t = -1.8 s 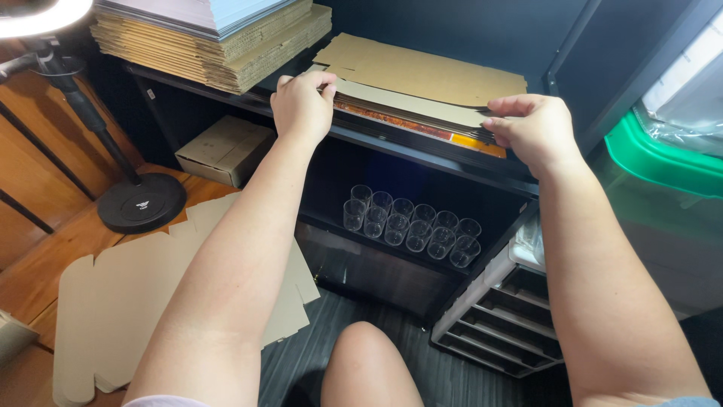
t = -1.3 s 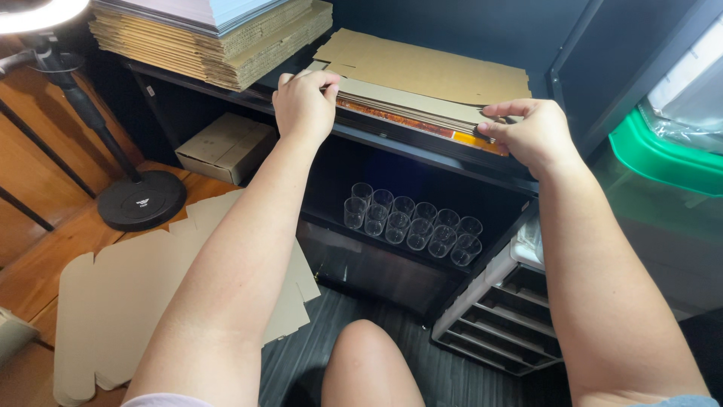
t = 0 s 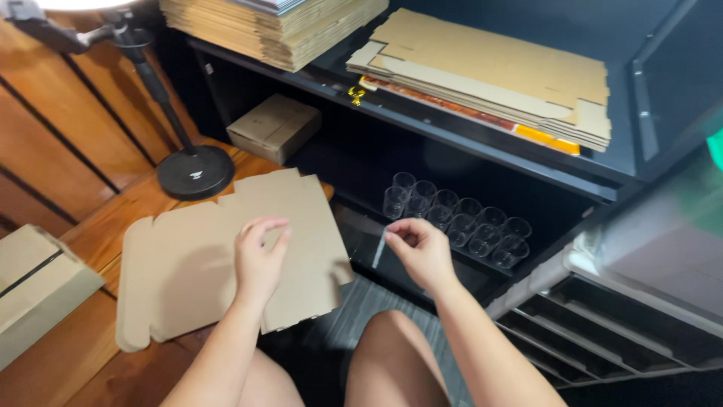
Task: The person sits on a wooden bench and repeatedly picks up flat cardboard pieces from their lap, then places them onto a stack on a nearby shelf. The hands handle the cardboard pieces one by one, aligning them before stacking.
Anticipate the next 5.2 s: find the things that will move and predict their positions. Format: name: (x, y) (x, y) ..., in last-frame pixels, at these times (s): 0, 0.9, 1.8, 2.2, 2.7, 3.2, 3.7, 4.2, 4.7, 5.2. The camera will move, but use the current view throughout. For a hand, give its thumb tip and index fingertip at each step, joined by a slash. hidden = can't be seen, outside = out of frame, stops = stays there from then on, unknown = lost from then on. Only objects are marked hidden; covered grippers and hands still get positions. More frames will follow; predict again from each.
flat die-cut cardboard box blank: (228, 256) (215, 261) (208, 262) (209, 263) (214, 263) (213, 264) (212, 264) (202, 265) (262, 236) (275, 246)
left hand: (287, 233)/(285, 224) (167, 327)/(152, 321) (170, 326)/(144, 317) (165, 334)/(142, 328) (152, 330)/(138, 328) (134, 330)/(122, 322) (140, 321)/(124, 314) (156, 288)/(127, 267) (262, 275)/(253, 261) (265, 275)/(253, 267)
right hand: (387, 237)/(390, 228) (341, 270)/(348, 270) (345, 270)/(354, 266) (351, 272)/(356, 268) (349, 274)/(354, 269) (355, 273)/(358, 267) (353, 275)/(358, 266) (351, 275)/(355, 264) (350, 277)/(352, 267) (349, 278)/(352, 273)

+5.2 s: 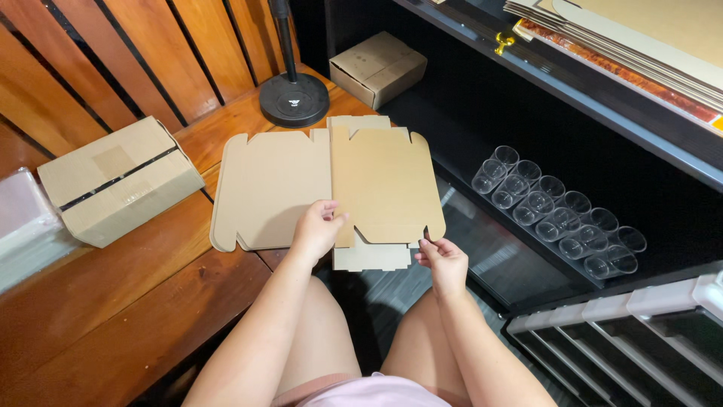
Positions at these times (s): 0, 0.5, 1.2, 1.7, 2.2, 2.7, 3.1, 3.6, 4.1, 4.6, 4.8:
flat die-cut cardboard box blank: (384, 190) (385, 187) (391, 172) (368, 156) (355, 163) (354, 175) (371, 172) (525, 93) (653, 12) (656, 15) (653, 19)
left hand: (347, 216)/(335, 206) (362, 201)/(347, 195) (377, 191)/(365, 186) (383, 184)/(363, 176) (368, 189)/(347, 178) (300, 184)/(283, 170) (274, 199)/(261, 180) (389, 124)/(389, 121) outside/(528, 3) outside outside
right hand: (423, 240)/(426, 236) (424, 240)/(428, 235) (443, 237)/(448, 227) (403, 237)/(419, 221) (398, 240)/(419, 224) (423, 243)/(452, 214) (469, 251)/(503, 203) outside outside outside outside

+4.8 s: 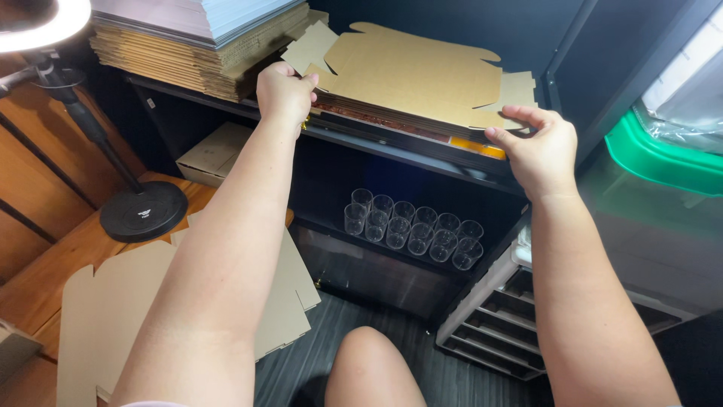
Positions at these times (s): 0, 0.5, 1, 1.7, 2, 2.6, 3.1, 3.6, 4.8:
flat die-cut cardboard box blank: (130, 300) (130, 300) (130, 300) (130, 300) (130, 300) (130, 300) (78, 324) stops
left hand: (313, 78)/(304, 86) (321, 82)/(307, 88) (322, 82)/(311, 99) (292, 165)/(265, 153) (224, 284)/(213, 276) (124, 376)/(105, 368) (130, 372)/(105, 364) stops
right hand: (488, 130)/(503, 112) (491, 128)/(506, 116) (493, 133)/(502, 122) (462, 167)/(477, 143) (378, 229)/(382, 215) (316, 292)/(323, 281) (308, 291)/(313, 290) (311, 292)/(318, 297) (311, 291)/(317, 297)

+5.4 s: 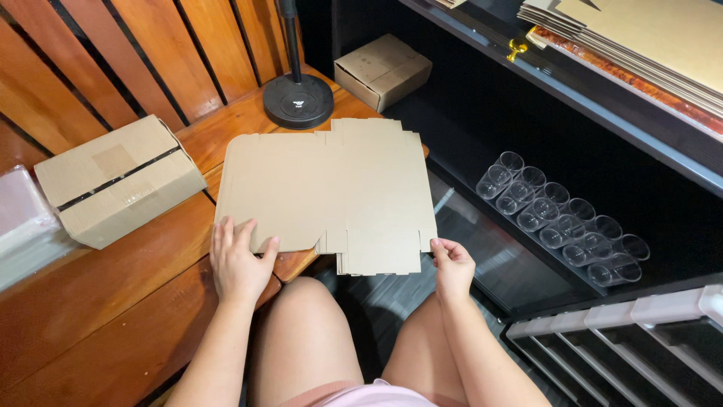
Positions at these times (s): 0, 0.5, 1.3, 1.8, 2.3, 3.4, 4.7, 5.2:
flat die-cut cardboard box blank: (330, 194) (347, 196) (356, 193) (328, 193) (314, 196) (336, 201) (343, 170) (353, 166)
left hand: (276, 241)/(254, 225) (280, 238)/(260, 224) (288, 245)/(273, 226) (274, 235)/(267, 221) (267, 231)/(262, 216) (266, 201)/(270, 195) (299, 180)/(278, 183) (318, 187)/(305, 196)
right hand: (433, 240)/(436, 240) (453, 239)/(453, 240) (480, 221)/(472, 211) (403, 214)/(374, 196) (369, 224)/(381, 210) (398, 239)/(400, 215) (416, 235)/(433, 236) (401, 241)/(423, 211)

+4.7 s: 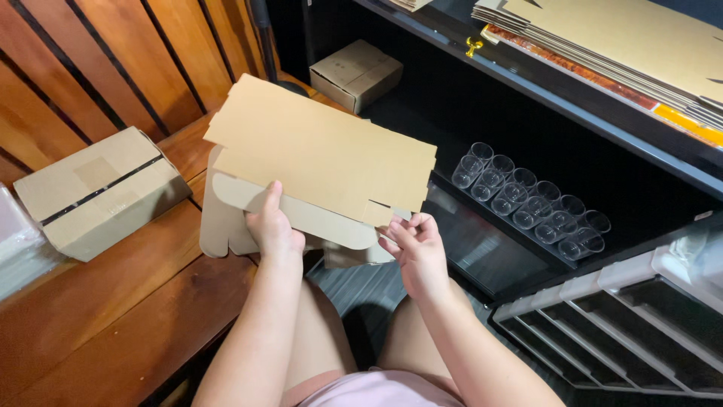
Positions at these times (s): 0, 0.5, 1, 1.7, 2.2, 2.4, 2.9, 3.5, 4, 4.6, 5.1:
flat die-cut cardboard box blank: (320, 164) (323, 160) (374, 142) outside outside (629, 9) (627, 22) (626, 20) (627, 24) (626, 26) (587, 26)
left hand: (280, 180)/(260, 185) (298, 185)/(286, 196) (277, 199)/(278, 196) (513, 15)/(495, 20) outside outside (523, 19)/(512, 2) (527, 12)/(529, 4) (519, 20)/(529, 23) (524, 26)/(528, 25) (432, 152)/(431, 138)
right hand: (395, 225)/(411, 225) (381, 231)/(400, 202) (463, 218)/(479, 168) outside outside (702, 75)/outside (713, 86)/outside (709, 85)/(722, 71) (702, 94)/(704, 86) (711, 97)/(711, 93) (596, 160)/(608, 132)

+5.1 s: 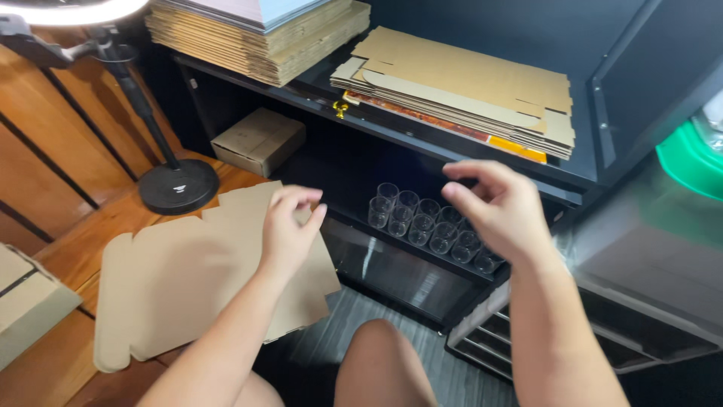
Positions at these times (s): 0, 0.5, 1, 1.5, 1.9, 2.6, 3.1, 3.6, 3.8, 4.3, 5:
flat die-cut cardboard box blank: (215, 271) (215, 271) (184, 279) (173, 280) (172, 279) (173, 279) (168, 285) (169, 285) (167, 287) (160, 289) (155, 288)
left hand: (323, 206)/(318, 194) (157, 328)/(146, 319) (157, 340)/(137, 331) (155, 340)/(136, 332) (156, 341)/(136, 331) (157, 341)/(129, 331) (138, 365)/(92, 354) (129, 361)/(94, 354) (127, 361)/(93, 355) (122, 361)/(85, 353) (108, 339)/(80, 343)
right hand: (448, 192)/(452, 167) (340, 281)/(345, 270) (333, 280)/(338, 279) (331, 282)/(339, 290) (331, 281)/(338, 290) (334, 283)/(340, 287) (333, 286)/(339, 278) stops

